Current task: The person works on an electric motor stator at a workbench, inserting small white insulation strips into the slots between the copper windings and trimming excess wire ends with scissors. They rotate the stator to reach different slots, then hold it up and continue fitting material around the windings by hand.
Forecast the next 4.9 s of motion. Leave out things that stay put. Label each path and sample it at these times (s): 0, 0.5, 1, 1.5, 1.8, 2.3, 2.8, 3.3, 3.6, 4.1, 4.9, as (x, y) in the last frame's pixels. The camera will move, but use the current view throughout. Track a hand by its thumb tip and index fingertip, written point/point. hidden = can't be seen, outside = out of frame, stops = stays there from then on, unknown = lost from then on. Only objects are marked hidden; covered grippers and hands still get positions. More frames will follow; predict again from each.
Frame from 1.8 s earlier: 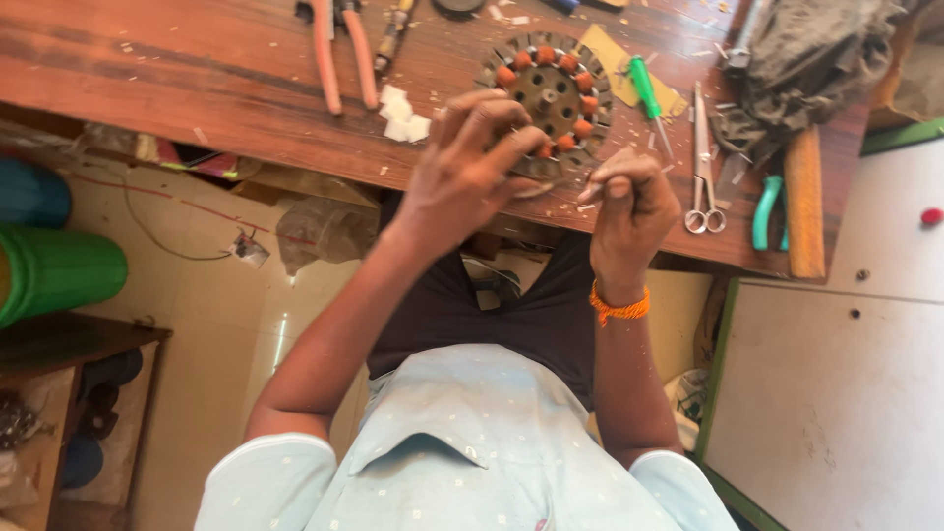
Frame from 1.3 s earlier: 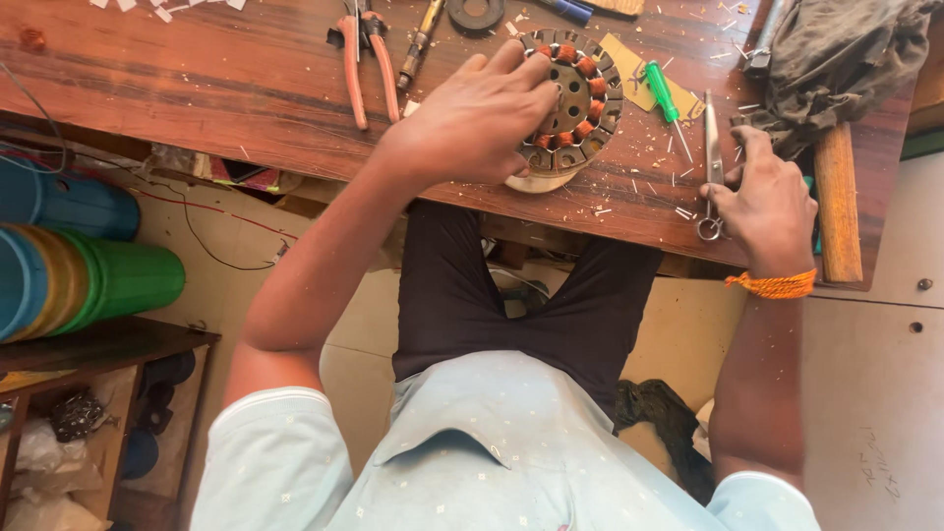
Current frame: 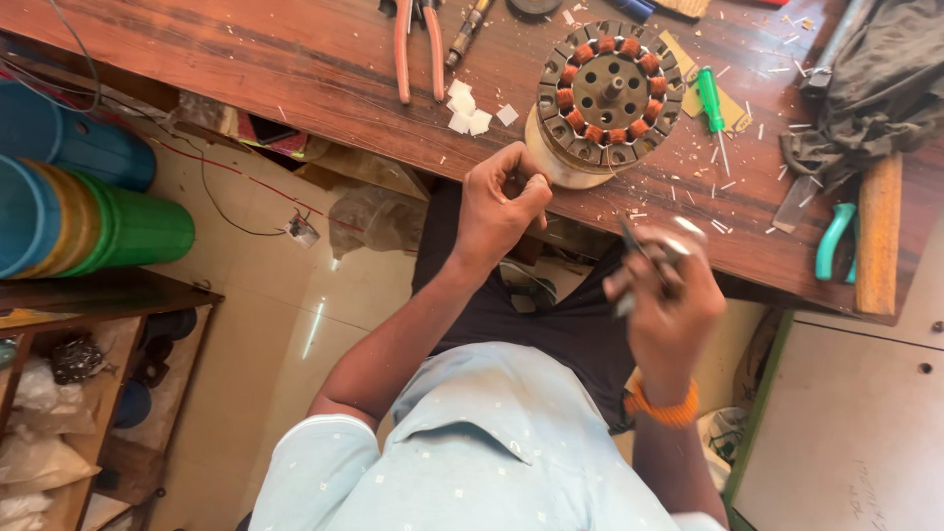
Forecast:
steel scissors: (649, 265) (599, 184) (632, 224) (613, 247) (624, 258) (601, 185) (616, 181) (630, 228) (612, 233) (581, 195) (627, 253)
left hand: (545, 180)/(542, 188) (554, 189)/(554, 194) (560, 199)/(573, 188) (520, 121)/(510, 116) (522, 136)/(523, 146) (537, 172)/(547, 186) (557, 176)/(564, 195) (535, 150)/(580, 110) (501, 137)/(488, 135) (533, 168)/(541, 193) (556, 201)/(560, 223)
right hand: (637, 258)/(644, 237) (596, 188)/(603, 175) (619, 212)/(622, 199) (602, 234)/(602, 220) (603, 240)/(601, 228) (589, 189)/(599, 179) (603, 179)/(618, 181) (613, 214)/(618, 204) (593, 215)/(596, 207) (560, 195)/(564, 172) (610, 236)/(612, 227)

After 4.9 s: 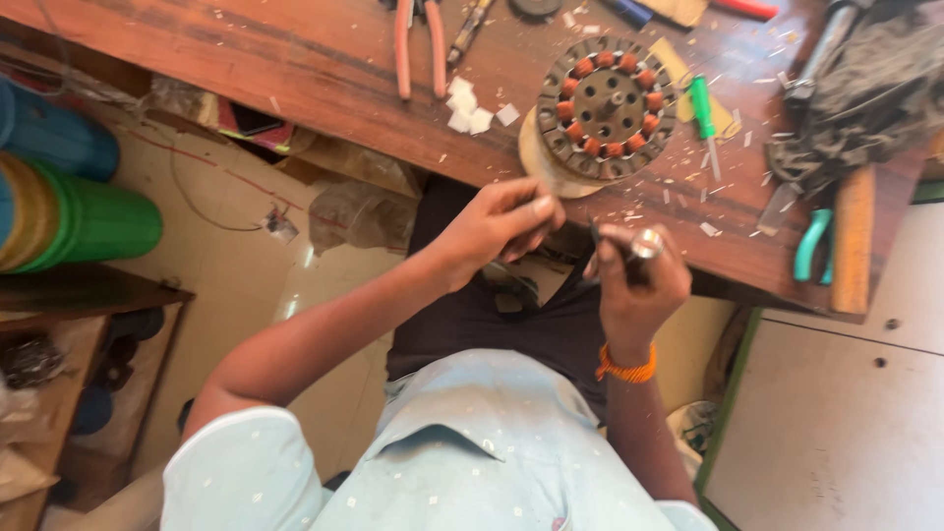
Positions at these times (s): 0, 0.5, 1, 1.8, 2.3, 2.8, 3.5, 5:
steel scissors: (625, 254) (652, 278) (600, 232) (652, 258) (595, 239) (647, 254) (579, 235) (739, 256)
left hand: (553, 202)/(556, 223) (596, 192)/(594, 177) (547, 219)/(540, 230) (522, 214)/(509, 213) (528, 225)/(534, 247) (538, 214)/(551, 162) (537, 207)/(546, 227) (505, 104)/(526, 107)
right hand: (606, 237)/(607, 228) (645, 261)/(644, 253) (585, 224)/(590, 218) (631, 247)/(639, 238) (577, 223)/(583, 216) (626, 235)/(633, 230) (568, 228)/(575, 216) (709, 254)/(714, 238)

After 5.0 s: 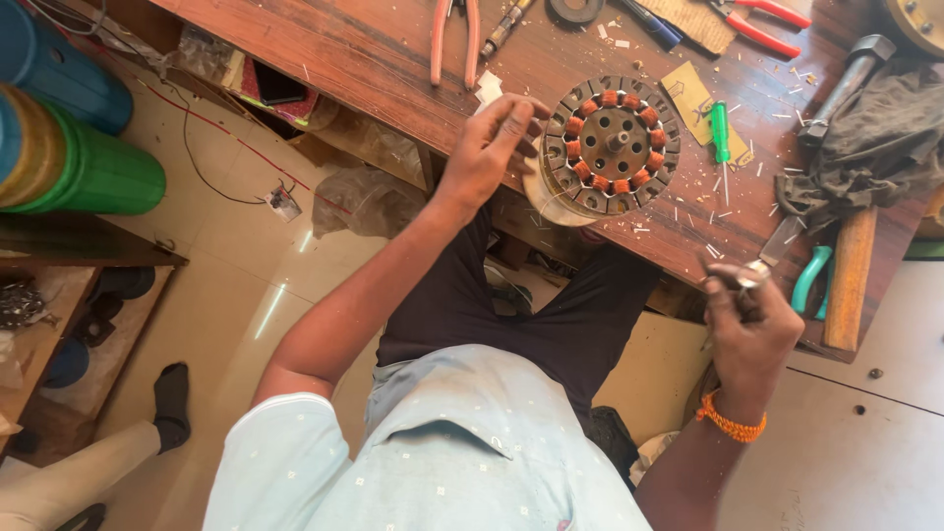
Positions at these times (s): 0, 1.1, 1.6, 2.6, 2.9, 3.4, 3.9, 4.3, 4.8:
round motor stator with copper windings: (612, 143) (654, 163) (657, 133) (661, 126) (656, 129) (658, 126) stops
steel scissors: (737, 283) (734, 256) (738, 220) (752, 209) (739, 205) (731, 219) (745, 241) (730, 255) (759, 211)
left hand: (529, 105)/(549, 112) (617, 264)/(609, 100) (640, 232)/(590, 106) (616, 205)/(633, 52) (620, 215)/(617, 60) (606, 199)/(633, 59) (607, 208)/(629, 50) (618, 217)/(618, 68) (605, 198)/(662, 40)
right hand: (709, 278)/(716, 263) (710, 256)/(707, 240) (731, 220)/(734, 214) (734, 217)/(761, 216) (727, 205)/(734, 210) (729, 221)/(719, 197) (718, 218)/(710, 226) (711, 214)/(695, 210) (741, 215)/(748, 199)

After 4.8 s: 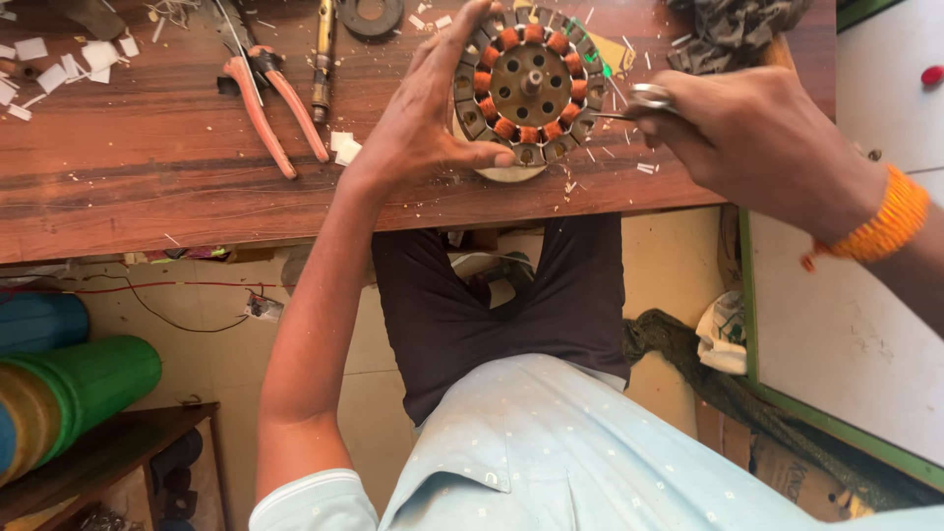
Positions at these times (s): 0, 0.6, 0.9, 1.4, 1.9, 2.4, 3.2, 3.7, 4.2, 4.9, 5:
round motor stator with copper windings: (529, 86) (528, 104) (525, 100) (531, 101) (522, 106) (538, 107) (535, 103) (535, 102) (536, 97) (518, 90) (517, 96)
steel scissors: (664, 112) (680, 154) (675, 135) (684, 157) (654, 138) (635, 194) (644, 232) (601, 197) (592, 175) (600, 159) (599, 151)
left hand: (520, 170)/outside (554, 189)/(438, 66) (553, 185)/(444, 64) (541, 192)/(462, 46) (551, 194)/(437, 90) (521, 190)/(481, 50) (495, 162)/(439, 44) (491, 156)/(431, 35) (499, 149)/(451, 24) (493, 147)/(433, 58) (490, 148)/(433, 53)
right hand: (650, 126)/(648, 106) (626, 116)/(611, 123) (635, 118)/(629, 117) (646, 158)/(639, 164) (628, 145)/(643, 151) (629, 210)/(623, 182) (622, 232)/(613, 205) (598, 205)/(597, 190) (604, 188)/(602, 178) (622, 184)/(621, 169) (603, 165)/(615, 150)

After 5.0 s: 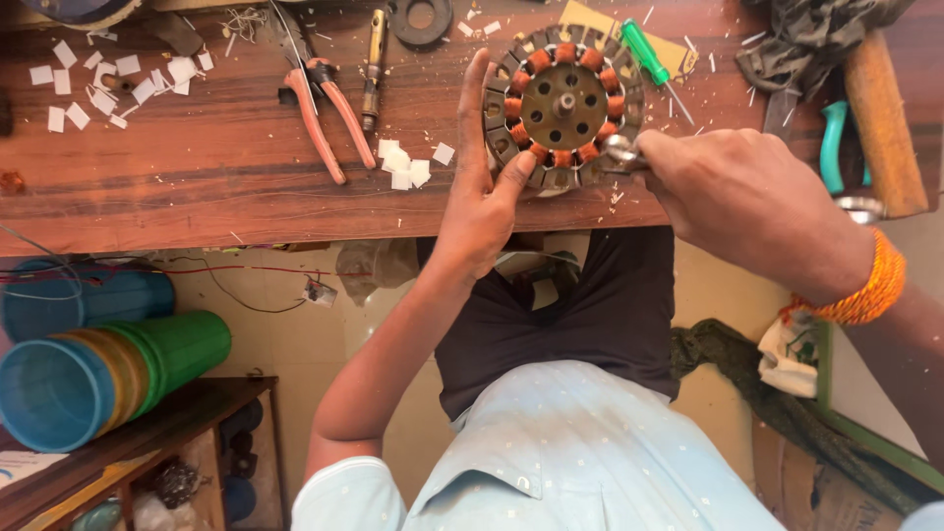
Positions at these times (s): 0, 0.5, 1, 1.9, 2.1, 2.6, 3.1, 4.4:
round motor stator with copper windings: (562, 106) (558, 103) (557, 133) (557, 133) (565, 138) (560, 136) (558, 142) (581, 122)
steel scissors: (649, 162) (651, 160) (786, 131) (717, 75) stops
left hand: (535, 154)/(479, 61) (533, 158)/(474, 63) (500, 204)/(440, 149) (485, 171)/(473, 150) (546, 167)/(533, 150) (517, 162)/(512, 159) (508, 240)/(503, 229) (635, 114)/(612, 108)
right hand: (654, 175)/(667, 161) (666, 175)/(666, 164) (749, 130)/(759, 141) (729, 161)/(732, 152) (742, 171)/(736, 170) (766, 205)/(761, 206) (761, 206)/(754, 191) (652, 92)/(654, 99)

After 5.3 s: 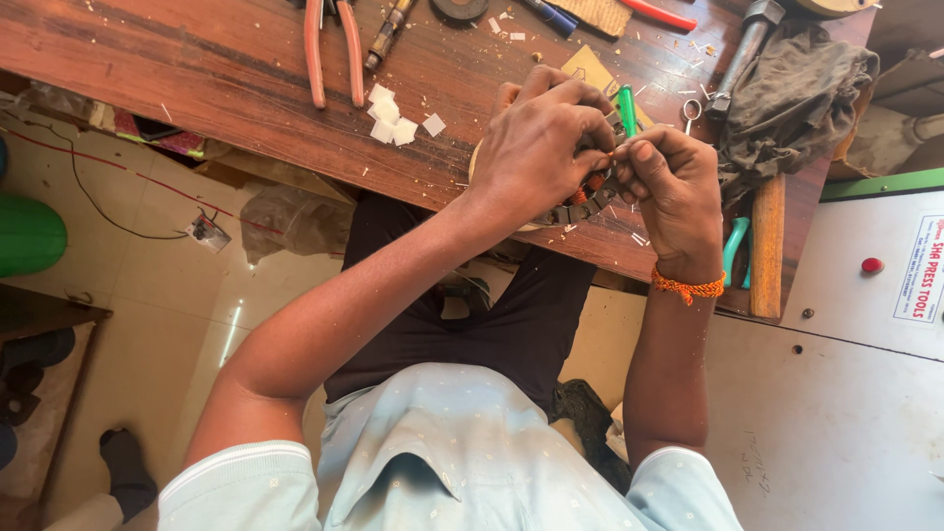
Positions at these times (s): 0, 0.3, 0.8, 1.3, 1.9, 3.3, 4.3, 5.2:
right hand: (643, 144)/(625, 152) (643, 145)/(627, 152) (635, 159)/(635, 159) (621, 156)/(618, 146) (682, 103)/(650, 137) (633, 155)/(628, 160) (638, 145)/(638, 120) (639, 159)/(620, 145)

